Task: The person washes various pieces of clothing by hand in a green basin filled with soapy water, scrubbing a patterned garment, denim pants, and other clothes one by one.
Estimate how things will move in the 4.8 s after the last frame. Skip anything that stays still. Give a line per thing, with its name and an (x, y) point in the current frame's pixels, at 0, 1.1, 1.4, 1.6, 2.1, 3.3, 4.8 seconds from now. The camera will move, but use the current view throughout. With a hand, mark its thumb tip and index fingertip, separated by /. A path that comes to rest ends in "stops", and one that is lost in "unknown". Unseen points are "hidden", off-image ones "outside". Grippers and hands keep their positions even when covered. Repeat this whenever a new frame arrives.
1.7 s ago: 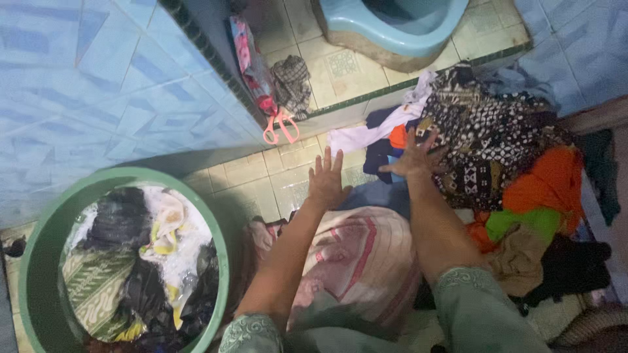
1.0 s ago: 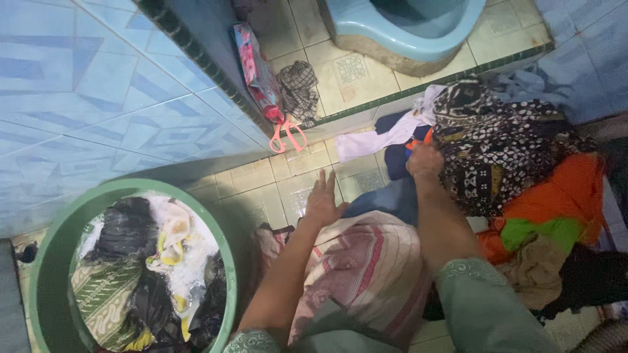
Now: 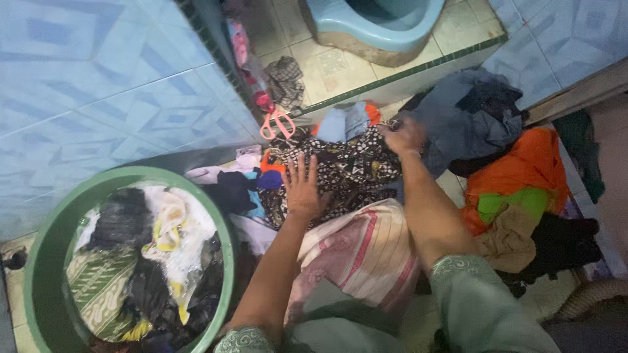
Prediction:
brown and white batik garment: (343, 172) (299, 190) stops
blue denim garment: (466, 118) (342, 131) (353, 142) (396, 165) stops
black dotted garment: (496, 108) (496, 108) (496, 108) (496, 108) (479, 92) (349, 135) (322, 135)
tan garment: (508, 238) (508, 238) (508, 238) (508, 238) (508, 238) (508, 238) (496, 218)
dark green drawstring pants: (562, 245) (562, 245) (562, 245) (562, 245) (562, 245) (562, 245) (553, 217)
left hand: (330, 194)/(311, 155) (339, 177)/(310, 134) (347, 187)/(331, 150) (360, 195)/(336, 160) (347, 195)/(327, 171) (224, 162)/(229, 156) (441, 219)/(452, 163)
right hand: (379, 129)/(397, 118) (337, 163)/(328, 142) (384, 124)/(401, 115) (401, 143)/(433, 131) (410, 150)/(428, 137) (366, 154)/(365, 133) (446, 231)/(463, 223)

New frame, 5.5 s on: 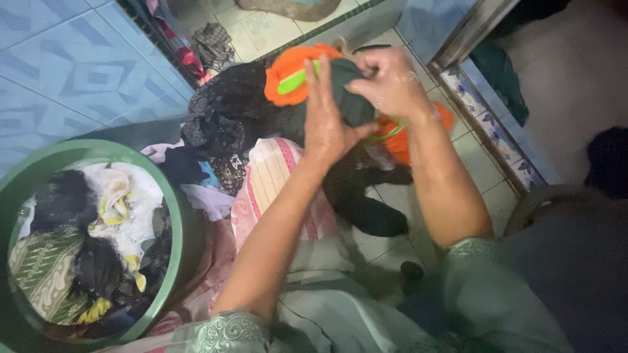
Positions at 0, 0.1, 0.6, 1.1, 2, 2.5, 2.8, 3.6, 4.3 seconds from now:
orange and lime green garment: (339, 88) (352, 118) (343, 122) (232, 62) outside (33, 243) (102, 210) (125, 202) (112, 223)
tan garment: (343, 49) (319, 30) (134, 47) (83, 70) outside (7, 295) stops
dark green drawstring pants: (348, 93) (318, 77) (170, 113) (147, 129) outside (131, 285) (149, 294) (130, 321) (232, 263)
left hand: (372, 125)/(322, 53) (341, 94)/(294, 43) (140, 78)/(109, 79) (105, 103)/(75, 104) outside (124, 315)/(39, 318) (166, 291)/(109, 280) (172, 260)/(134, 252) (216, 260)/(183, 260)
right hand: (352, 85)/(368, 77) (320, 77)/(331, 63) (326, 139)/(326, 120) (260, 38)/(231, 19) (22, 200)/outside (100, 259)/(39, 216) (141, 270)/(78, 238) (157, 232)/(131, 212) (181, 251)/(165, 223)

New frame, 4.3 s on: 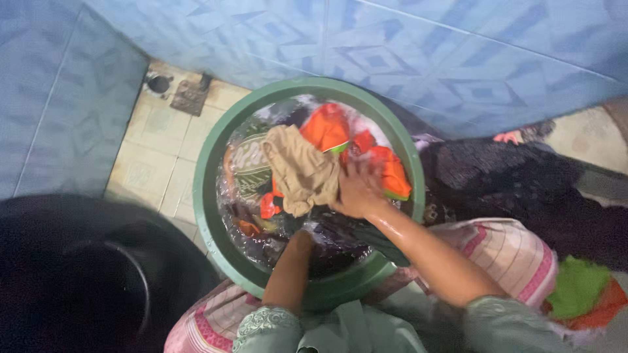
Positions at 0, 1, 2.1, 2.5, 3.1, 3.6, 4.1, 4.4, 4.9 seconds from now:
black dotted garment: (510, 181) (510, 181) (510, 181) (510, 181) (510, 181) (510, 181) (510, 181) (498, 191) (465, 179)
orange and lime green garment: (348, 142) (330, 111) (342, 146) (364, 146) stops
tan garment: (301, 169) (301, 169) (276, 146) (280, 127) (302, 153) (313, 148) stops
dark green drawstring pants: (339, 233) (321, 228) (321, 228) hidden hidden hidden hidden hidden hidden
left hand: (336, 221)/(312, 192) (314, 162)/(279, 130) (278, 175)/(270, 180) (311, 152)/(290, 125) (306, 168)/(298, 168) (309, 167)/(286, 155) (420, 163)/(392, 130) (446, 202)/(432, 151) (419, 161)/(411, 137)
right hand: (337, 197)/(346, 164) (330, 178)/(335, 153) (298, 143)/(307, 129) (322, 136)/(332, 125) (316, 158)/(321, 145) (323, 189)/(329, 161) (436, 186)/(446, 139) (473, 163)/(483, 157) (469, 179)/(472, 117)

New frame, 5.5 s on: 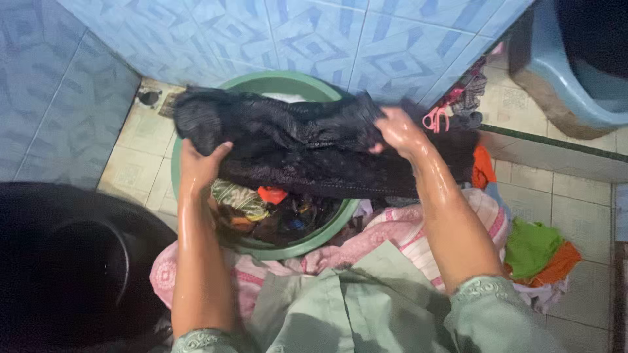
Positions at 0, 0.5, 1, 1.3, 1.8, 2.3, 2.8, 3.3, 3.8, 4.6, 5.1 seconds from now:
black dotted garment: (309, 142) (337, 147) (318, 163) (314, 165) (315, 164) (302, 156) (309, 158) (300, 163) (301, 162) (308, 161) (313, 157)
left hand: (229, 141)/(205, 130) (265, 173)/(240, 128) (320, 188)/(315, 161) (304, 165)/(308, 157) (224, 142)/(227, 138) (217, 140)/(203, 129) (265, 152)/(254, 141) (233, 147)/(196, 140) (210, 148)/(199, 145) (207, 144)/(205, 138) (272, 157)/(253, 139)
right hand: (373, 123)/(364, 124) (282, 172)/(264, 139) (390, 135)/(399, 125) (312, 159)/(314, 152) (291, 179)/(282, 160) (316, 164)/(326, 147) (286, 165)/(276, 128) (319, 115)/(323, 110) (323, 156)/(318, 134) (344, 145)/(353, 145) (351, 148)/(355, 112)

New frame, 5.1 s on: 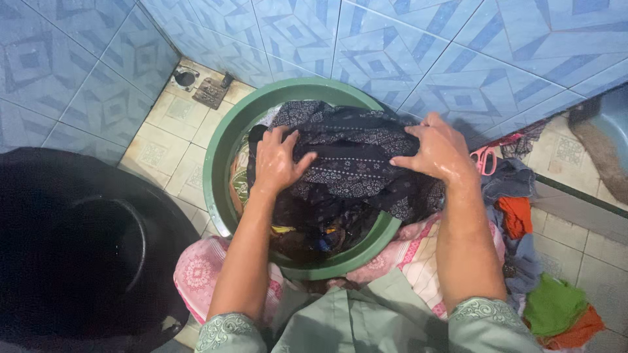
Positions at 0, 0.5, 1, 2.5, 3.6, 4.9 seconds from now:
black dotted garment: (343, 162) (339, 160) (318, 162) (335, 169) (344, 170) (332, 169)
left hand: (311, 156)/(295, 135) (276, 134)/(273, 131) (227, 125)/(223, 128) (298, 171)/(268, 154) (301, 164)/(277, 139) (329, 175)/(339, 130)
right hand: (395, 164)/(407, 128) (394, 157)/(422, 154) (376, 145)/(370, 126) (374, 168)/(376, 155) (396, 140)/(391, 129) (389, 179)/(377, 175)

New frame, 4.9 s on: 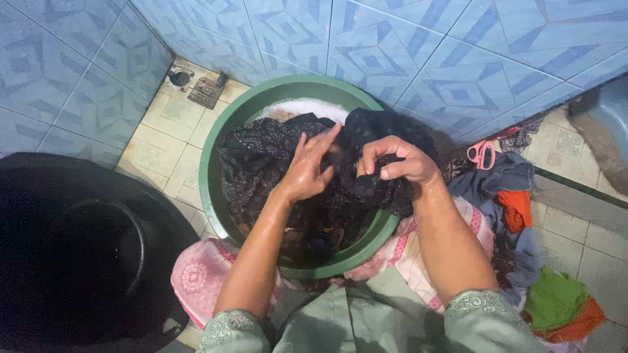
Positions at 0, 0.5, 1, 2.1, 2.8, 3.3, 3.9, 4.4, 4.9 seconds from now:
black dotted garment: (329, 167) (335, 163) (329, 165) (327, 169) (328, 166) (324, 164) (332, 164) (327, 170) (316, 166)
left hand: (326, 172)/(335, 127) (335, 187)/(316, 160) (281, 139)/(278, 131) (307, 164)/(297, 154) (287, 179)/(278, 155) (252, 142)/(245, 129) (286, 142)/(274, 132) (303, 143)/(304, 127) (315, 163)/(305, 144)
right hand: (386, 175)/(375, 172) (410, 105)/(411, 95) (374, 143)/(371, 106) (327, 184)/(322, 129) (364, 130)/(366, 112) (369, 117)/(370, 101) (350, 125)/(350, 119) (316, 154)/(318, 131) (348, 159)/(329, 112)

